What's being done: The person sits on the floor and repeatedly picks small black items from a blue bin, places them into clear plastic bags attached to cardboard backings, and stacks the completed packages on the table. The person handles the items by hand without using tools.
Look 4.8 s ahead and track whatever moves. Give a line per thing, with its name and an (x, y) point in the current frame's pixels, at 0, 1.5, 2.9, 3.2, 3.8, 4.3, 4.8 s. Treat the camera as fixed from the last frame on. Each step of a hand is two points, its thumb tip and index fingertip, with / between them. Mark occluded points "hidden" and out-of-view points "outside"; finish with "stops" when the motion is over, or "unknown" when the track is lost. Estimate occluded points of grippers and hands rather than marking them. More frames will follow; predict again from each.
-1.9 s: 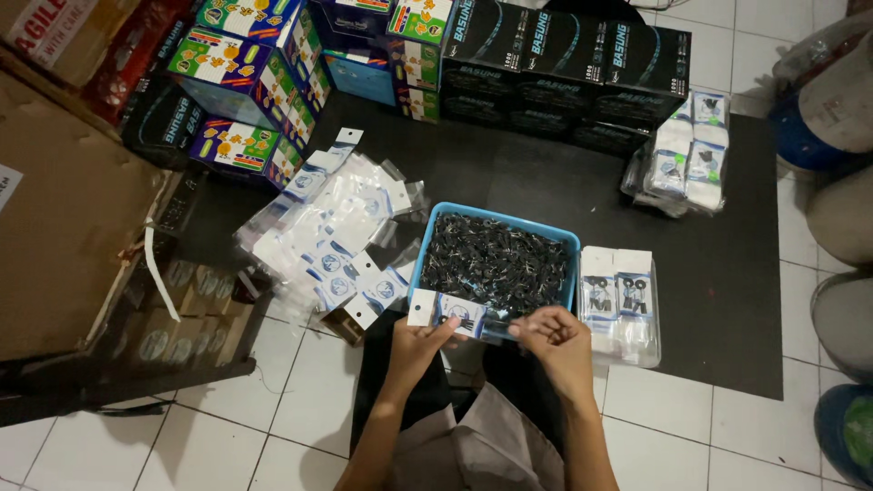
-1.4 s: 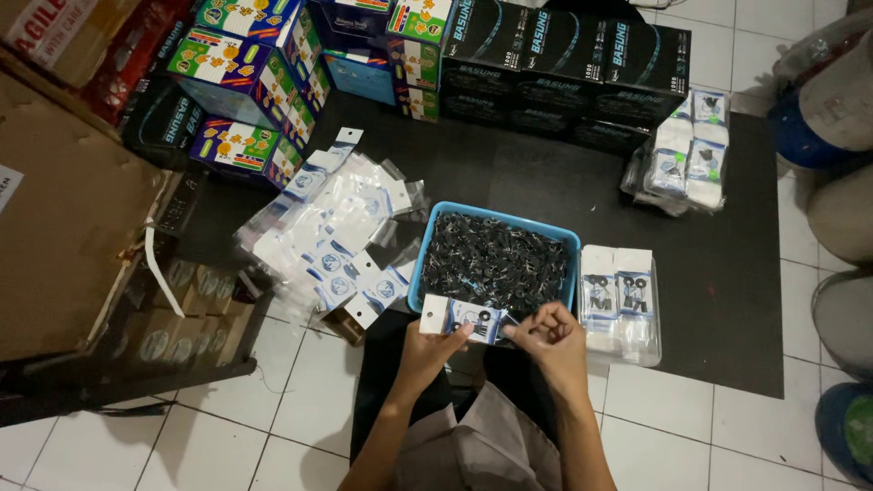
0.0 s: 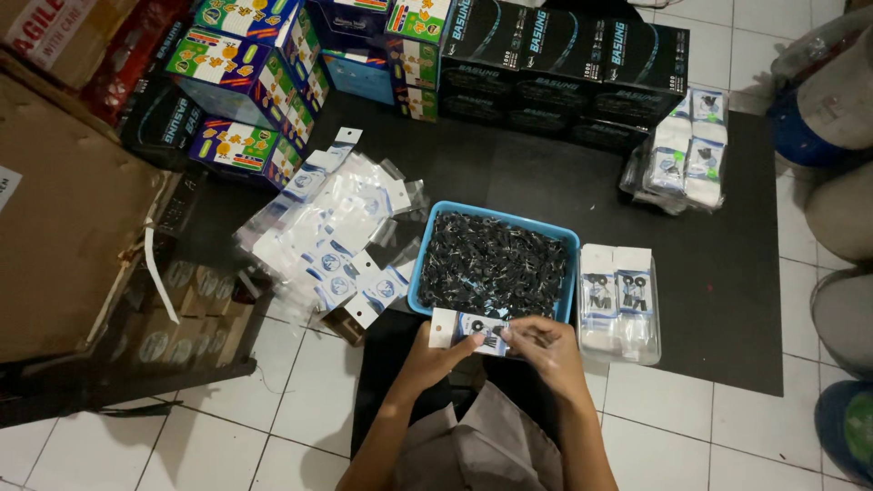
clear plastic bag with white and blue card: (480, 334) (546, 352) (643, 289) (643, 288) (651, 291) (647, 289) (654, 291)
left hand: (491, 336)/(471, 353) (550, 340)/(512, 345) (618, 317)/(632, 284) (622, 313)/(630, 284) (628, 320)/(633, 290) (615, 303)/(623, 265) (610, 311)/(614, 267)
right hand: (503, 336)/(504, 326) (563, 358)/(557, 355) (629, 300)/(647, 289) (632, 300)/(647, 294) (636, 308)/(643, 282) (630, 307)/(631, 279) (618, 325)/(622, 299)

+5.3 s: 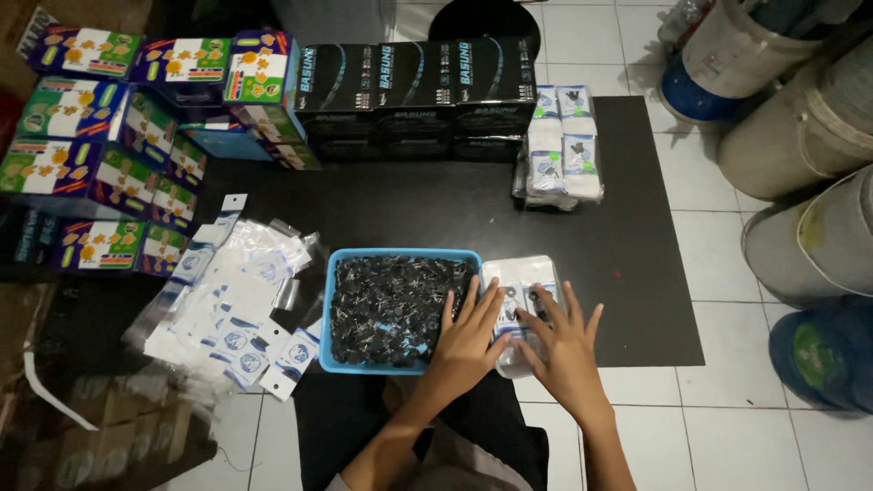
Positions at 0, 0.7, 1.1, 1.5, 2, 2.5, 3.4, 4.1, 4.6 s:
clear plastic bag with white and blue card: (296, 355) (296, 355) (296, 355) (295, 355) (293, 356) (288, 367) (345, 380) (348, 392) (350, 386)
left hand: (511, 336)/(503, 288) (296, 374)/(283, 354) (300, 374)/(267, 344) (296, 379)/(267, 337) (285, 382)/(280, 348) (279, 387)/(283, 373) (323, 407)/(245, 376) (361, 423)/(352, 380) (363, 418)/(346, 376)
right hand: (518, 343)/(516, 315) (351, 409)/(341, 403) (368, 397)/(361, 386) (377, 397)/(370, 384) (386, 397)/(378, 384) (362, 399)/(358, 383) (388, 377)/(391, 379) (393, 383)/(400, 390) (399, 386)/(387, 377)

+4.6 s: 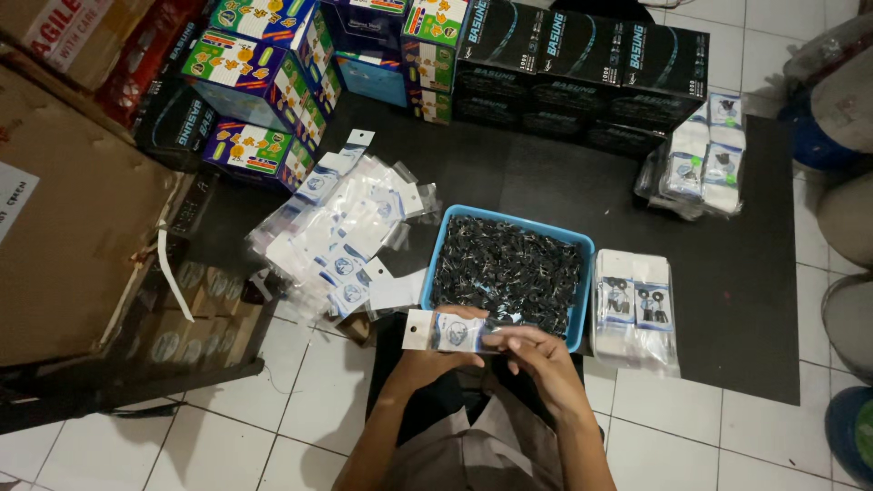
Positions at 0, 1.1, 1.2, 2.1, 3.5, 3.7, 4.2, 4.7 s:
clear plastic bag with white and blue card: (457, 333) (448, 332) (448, 332) (438, 324) (469, 328) (473, 329) (480, 333) (490, 330)
left hand: (482, 362)/(472, 319) (480, 353)/(463, 321) (481, 354)/(465, 322) (467, 345)/(447, 312) (495, 356)/(485, 316) (496, 355)/(487, 318) (506, 363)/(499, 321) (492, 338)/(474, 345)
right hand: (506, 344)/(495, 333) (550, 314)/(549, 301) (541, 312)/(547, 301) (532, 320)/(536, 310) (512, 347)/(515, 333) (512, 348)/(520, 340) (502, 352)/(515, 315) (510, 349)/(519, 322)

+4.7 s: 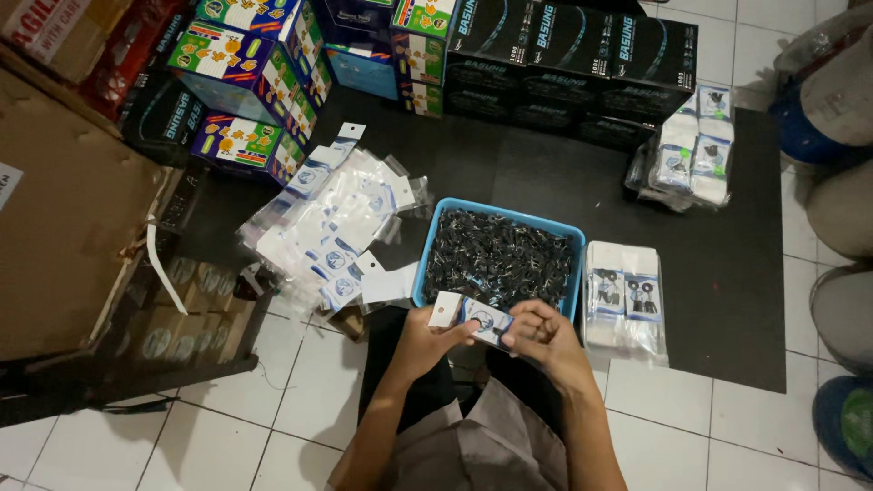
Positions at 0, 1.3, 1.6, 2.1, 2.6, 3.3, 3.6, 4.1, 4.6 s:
clear plastic bag with white and blue card: (483, 322) (481, 322) (478, 328) (457, 321) (459, 321) (453, 312) (452, 310) (458, 311) (469, 318)
left hand: (484, 329)/(466, 337) (480, 324)/(461, 338) (475, 334)/(456, 346) (454, 321)/(441, 332) (459, 323)/(444, 333) (452, 311)/(440, 323) (450, 310)/(438, 322) (456, 312)/(444, 323) (469, 324)/(459, 331)
right hand: (502, 341)/(511, 314) (495, 341)/(503, 322) (488, 347)/(496, 330) (531, 302)/(533, 297) (531, 299)/(532, 301) (532, 303)/(526, 295) (512, 320)/(509, 311) (510, 328)/(521, 307) (509, 325)/(532, 317)

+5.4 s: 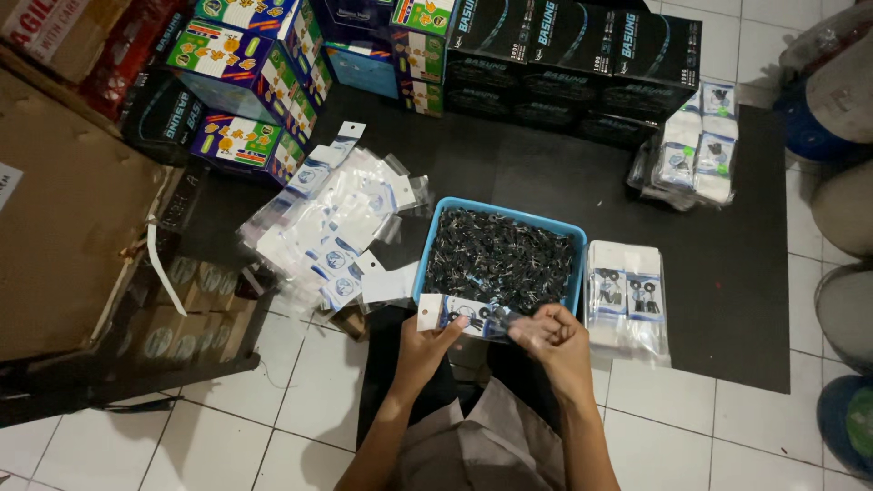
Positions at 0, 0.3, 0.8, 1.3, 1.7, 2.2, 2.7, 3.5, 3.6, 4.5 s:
clear plastic bag with white and blue card: (471, 316) (474, 321) (475, 321) (480, 327) (483, 329) (485, 332) (487, 335) (540, 352) (560, 352) (609, 290)
left hand: (468, 318)/(459, 326) (473, 325)/(462, 330) (476, 330)/(464, 334) (479, 326)/(462, 325) (487, 333)/(473, 347) (488, 336)/(475, 348) (480, 317)/(470, 337) (535, 329)/(526, 336) (564, 331)/(543, 342) (622, 314)/(630, 282)
right hand: (508, 331)/(533, 318) (507, 331)/(541, 314) (503, 334)/(536, 310) (502, 338)/(504, 319) (505, 333)/(508, 323) (503, 335)/(503, 326) (501, 338)/(505, 331) (624, 379)/(565, 368) (612, 367)/(573, 356) (647, 307)/(658, 308)

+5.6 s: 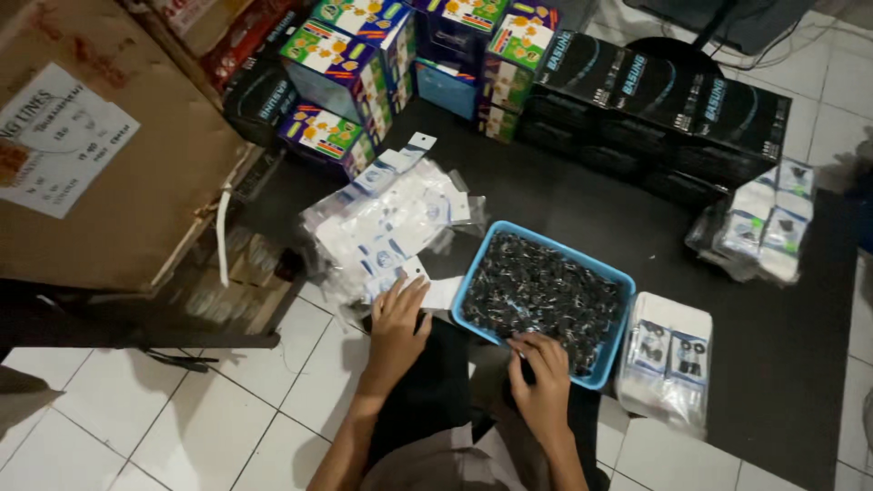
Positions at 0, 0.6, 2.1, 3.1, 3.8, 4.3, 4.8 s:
clear plastic bag with white and blue card: (391, 282) (396, 283) (423, 278) (473, 329) (482, 350) (484, 351) (467, 339)
left hand: (423, 311)/(430, 288) (423, 311)/(424, 276) (422, 287)/(421, 284) (493, 336)/(486, 299) (508, 387)/(504, 344) (509, 383)/(511, 352) (497, 367)/(489, 330)
right hand: (514, 353)/(509, 343) (509, 351)/(504, 342) (511, 351)/(506, 341) (537, 363)/(519, 358) (547, 400)/(523, 359) (537, 398)/(517, 355) (564, 344)/(567, 329)

